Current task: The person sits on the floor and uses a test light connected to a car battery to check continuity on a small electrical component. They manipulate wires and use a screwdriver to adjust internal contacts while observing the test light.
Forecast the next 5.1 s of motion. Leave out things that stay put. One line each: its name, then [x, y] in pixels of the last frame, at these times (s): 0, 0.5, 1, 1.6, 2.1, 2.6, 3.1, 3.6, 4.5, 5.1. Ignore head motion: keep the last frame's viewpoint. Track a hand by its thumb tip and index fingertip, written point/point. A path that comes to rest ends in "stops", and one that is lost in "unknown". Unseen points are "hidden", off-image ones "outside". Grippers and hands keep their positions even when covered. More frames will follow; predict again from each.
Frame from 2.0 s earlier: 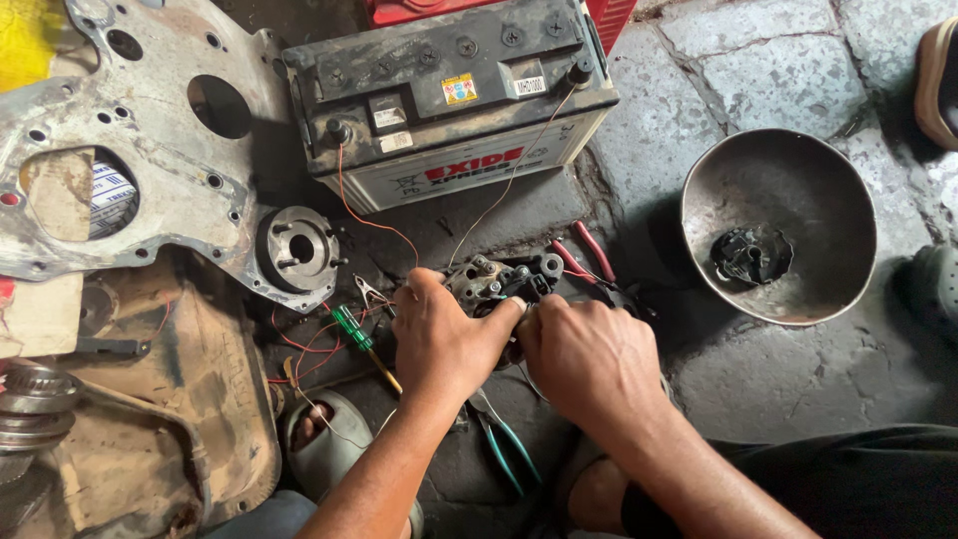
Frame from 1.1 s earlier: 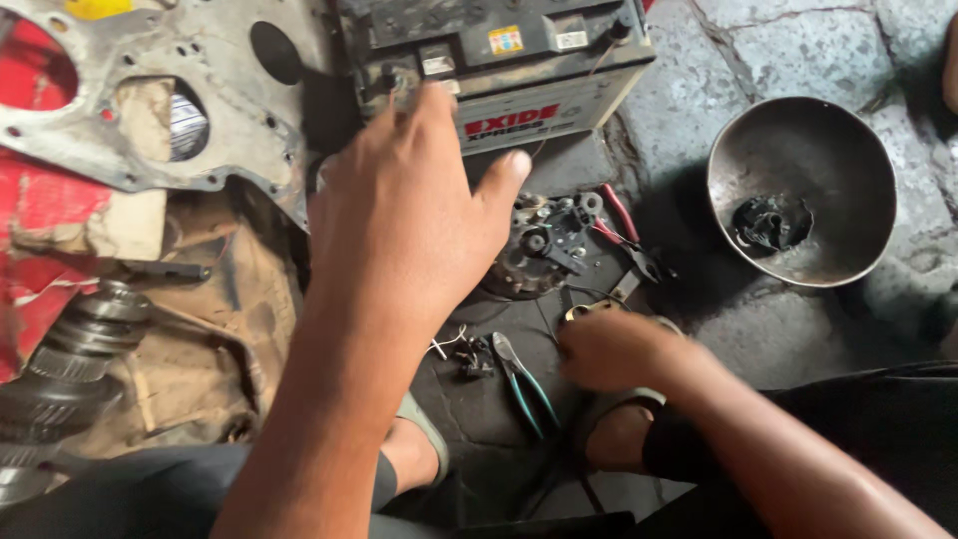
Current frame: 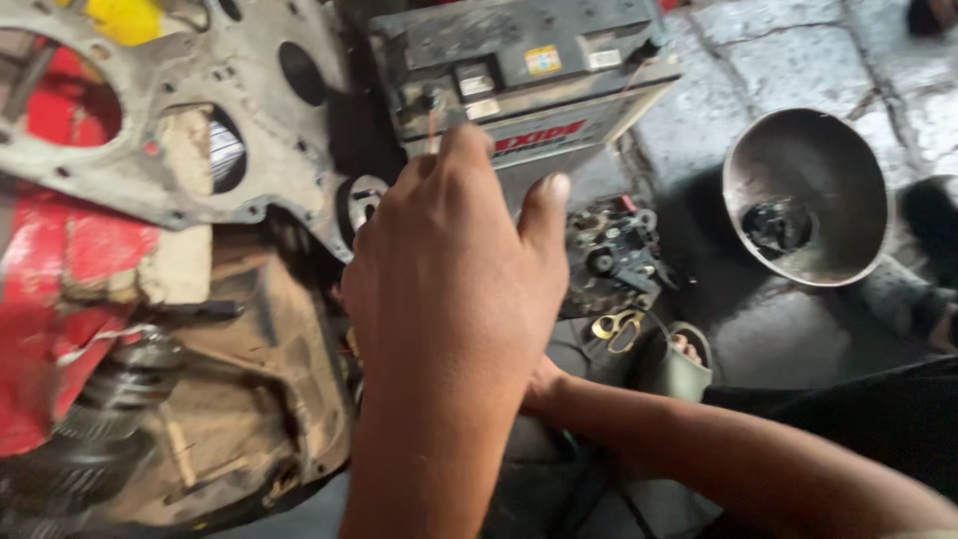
alternator with black regulator: [602, 260] [602, 260] [601, 265] [601, 262] [607, 259] [616, 255] [624, 251] [641, 255] [665, 251] [786, 291]
left hand: [551, 186]/[482, 186] [579, 305]/[538, 234] [583, 317]/[556, 222] [618, 324]/[573, 209] [610, 324]/[571, 210] [612, 326]/[571, 208] [610, 328]/[571, 210] [575, 333]/[582, 210] [457, 304]/[423, 306] [461, 333]/[454, 344]
right hand: [488, 389]/[473, 364] [697, 210]/[693, 191] [624, 233]/[620, 214] [623, 243]/[604, 231] [602, 238]/[617, 233] [609, 246]/[602, 222] [618, 250]/[593, 217] [623, 263]/[614, 238] [610, 260]/[612, 239] [624, 246]/[640, 224]

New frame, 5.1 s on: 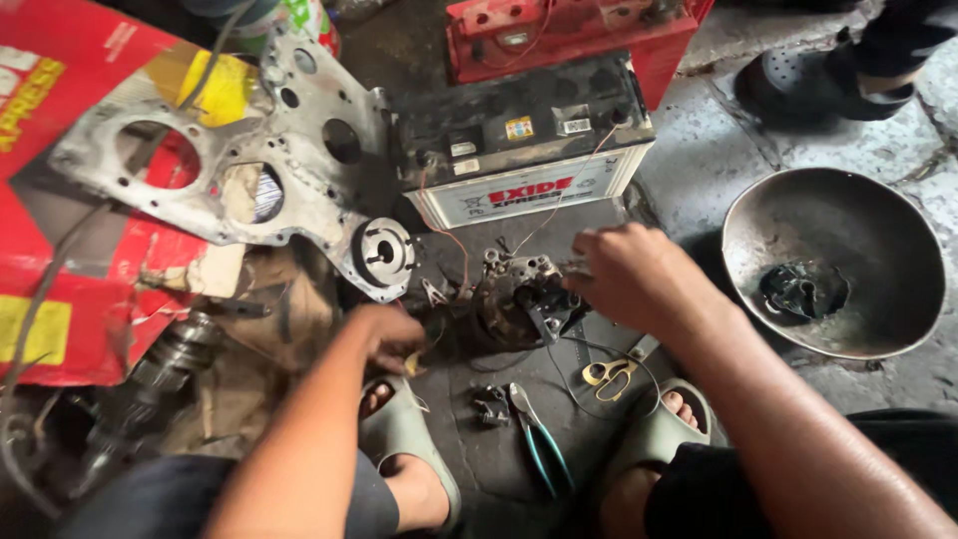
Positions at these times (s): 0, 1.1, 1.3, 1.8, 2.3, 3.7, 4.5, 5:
green-handled screwdriver: hidden [605, 220] [593, 198] [589, 212] [579, 224] [597, 221] [594, 219] [588, 229]
left hand: [446, 356]/[441, 365] [596, 242]/[609, 229] [584, 234]/[591, 221] [588, 241]/[596, 221] [584, 247]/[580, 224] [577, 252]/[587, 237] [583, 256]/[585, 235] [510, 345]/[528, 241]
right hand: [564, 286]/[586, 268] [619, 217]/[669, 67] [595, 197]/[593, 94] [599, 211]/[588, 127] [607, 216]/[568, 147] [552, 224]/[587, 163] [574, 223]/[572, 145] [575, 224]/[573, 148]

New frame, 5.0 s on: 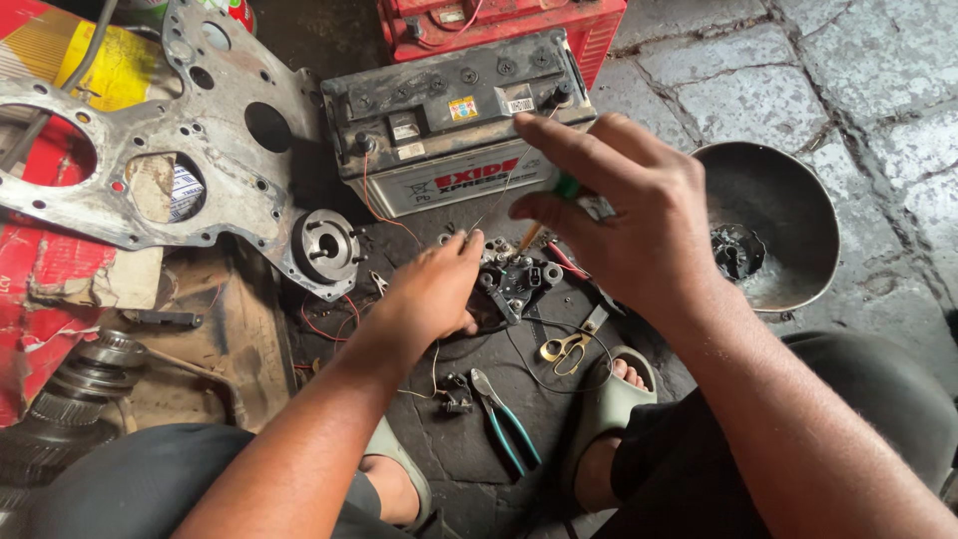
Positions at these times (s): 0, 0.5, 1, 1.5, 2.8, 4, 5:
green-handled screwdriver: [551, 207] [531, 214] [533, 210] [533, 204] [522, 204] [527, 196] [517, 209]
left hand: [468, 333]/[478, 225] [476, 332]/[465, 231] [484, 332]/[463, 230] [481, 332]/[462, 231] [481, 333]/[462, 231] [479, 331]/[463, 229] [538, 237]/[514, 213]
right hand: [534, 203]/[530, 123] [535, 206]/[517, 128] [529, 182]/[518, 128] [518, 204]/[511, 132] [539, 194]/[503, 117] [511, 202]/[519, 113] [518, 188]/[516, 141]

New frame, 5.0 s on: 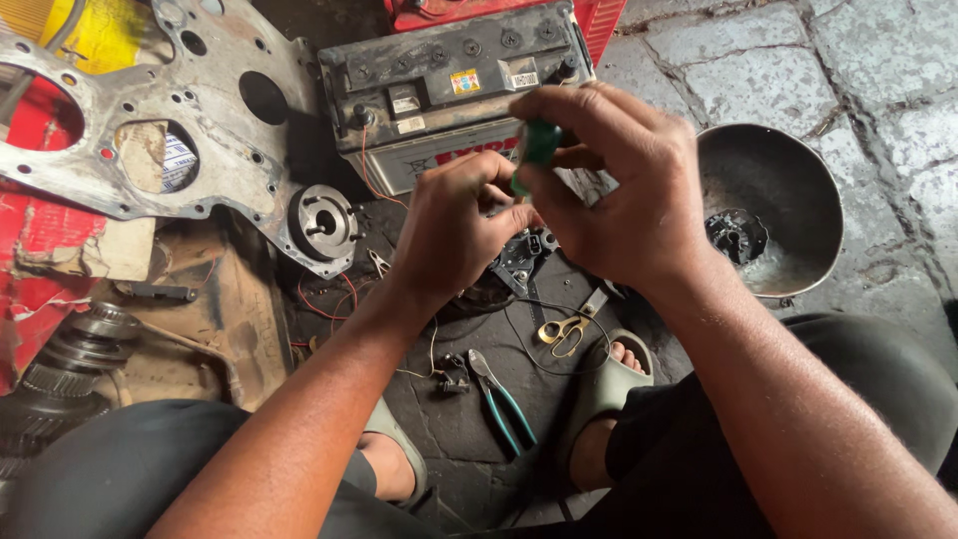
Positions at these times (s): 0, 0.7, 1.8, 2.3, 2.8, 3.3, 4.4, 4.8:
green-handled screwdriver: [522, 183] [528, 192] [528, 192] [534, 184] [543, 184] [538, 183] [536, 178] [529, 182]
left hand: [542, 214]/[518, 189] [509, 196]/[535, 184] [450, 268]/[477, 206] [449, 266]/[478, 206] [451, 264]/[480, 206] [452, 265]/[479, 205] [447, 268]/[476, 204] [446, 277]/[478, 206]
right hand: [525, 159]/[524, 108] [531, 178]/[519, 117] [519, 167]/[512, 101] [515, 165]/[515, 91] [504, 189]/[519, 98] [500, 180]/[512, 99] [529, 167]/[515, 111] [521, 176]/[509, 117]

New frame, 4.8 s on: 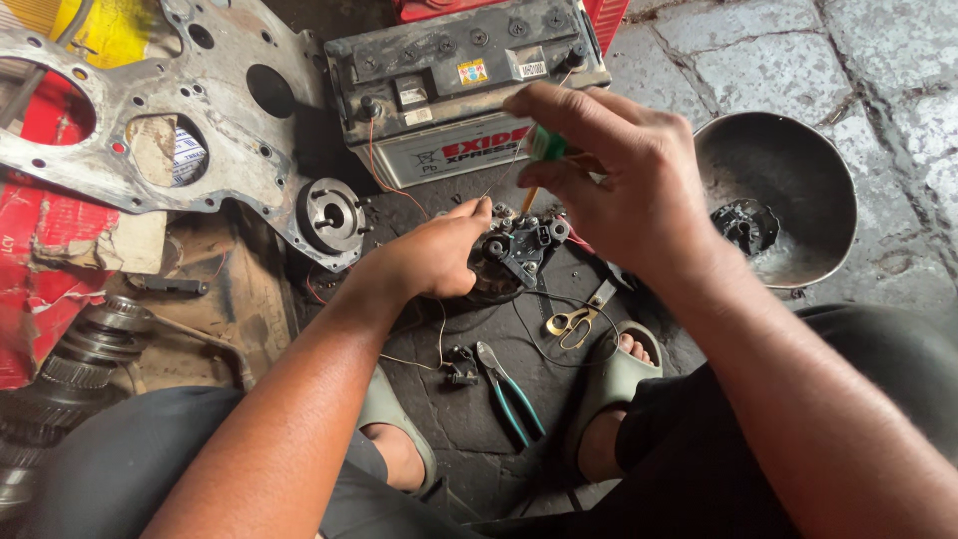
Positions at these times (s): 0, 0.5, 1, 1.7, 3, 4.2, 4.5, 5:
green-handled screwdriver: [539, 171] [549, 168] [536, 155] [559, 205] [568, 176] [562, 181] [562, 183] [579, 187]
left hand: [454, 269]/[486, 198] [462, 267]/[487, 195] [458, 260]/[486, 188] [456, 268]/[479, 193] [498, 285]/[471, 261] [568, 218]/[547, 192] [560, 202]/[569, 180] [567, 220]/[556, 198]
right hand: [531, 166]/[519, 105] [561, 139]/[526, 103] [519, 145]/[511, 65] [553, 204]/[535, 107] [547, 165]/[563, 74] [545, 190]/[599, 124] [564, 195]/[560, 87] [530, 194]/[550, 110]

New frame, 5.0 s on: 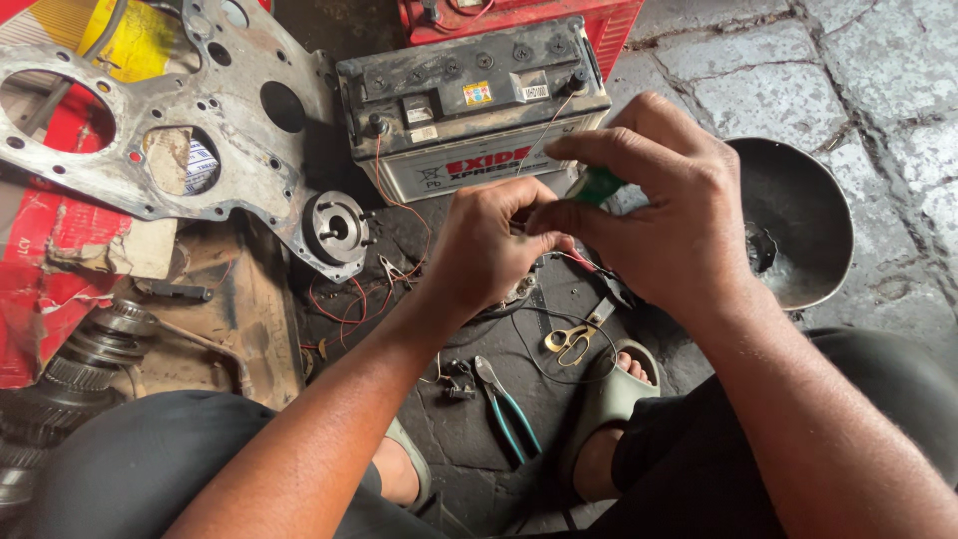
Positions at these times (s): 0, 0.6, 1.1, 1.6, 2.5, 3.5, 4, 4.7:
alternator with black regulator: [504, 281] [504, 281] [504, 281] [504, 281] [497, 264] stops
green-handled screwdriver: [576, 205] [566, 206] [567, 195] [554, 200] [574, 191] [567, 191] [562, 199] [584, 188]
left hand: [566, 237]/[554, 215] [563, 237]/[553, 212] [571, 236]/[562, 174] [554, 220]/[563, 193] [499, 264]/[456, 191] [493, 302]/[456, 263] stops
right hand: [528, 211]/[548, 132] [523, 215]/[543, 135] [530, 200]/[544, 114] [587, 180]/[546, 112] [542, 198]/[548, 101] [558, 189]/[563, 121] [568, 189]/[549, 148] [592, 157]/[610, 102]

